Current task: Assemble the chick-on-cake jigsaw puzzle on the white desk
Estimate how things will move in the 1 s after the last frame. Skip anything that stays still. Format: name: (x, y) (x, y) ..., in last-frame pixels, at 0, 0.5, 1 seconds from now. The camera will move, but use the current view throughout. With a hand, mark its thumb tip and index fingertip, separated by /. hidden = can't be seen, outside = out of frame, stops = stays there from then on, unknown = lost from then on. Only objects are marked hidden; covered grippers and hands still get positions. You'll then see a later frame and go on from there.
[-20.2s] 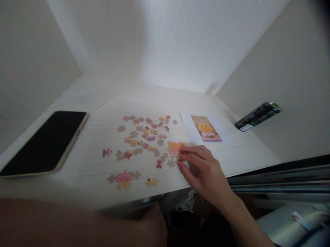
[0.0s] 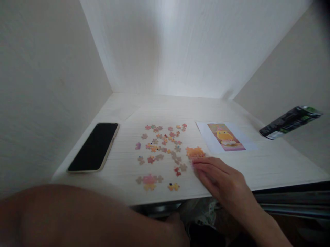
right hand: (197, 172)/(191, 168) (204, 177)/(195, 173) (203, 177)/(197, 173)

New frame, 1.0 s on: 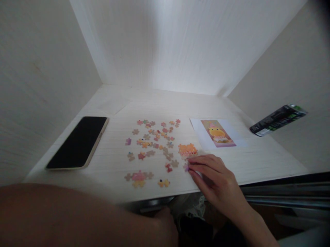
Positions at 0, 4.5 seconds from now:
right hand: (194, 174)/(188, 169) (185, 163)/(179, 166)

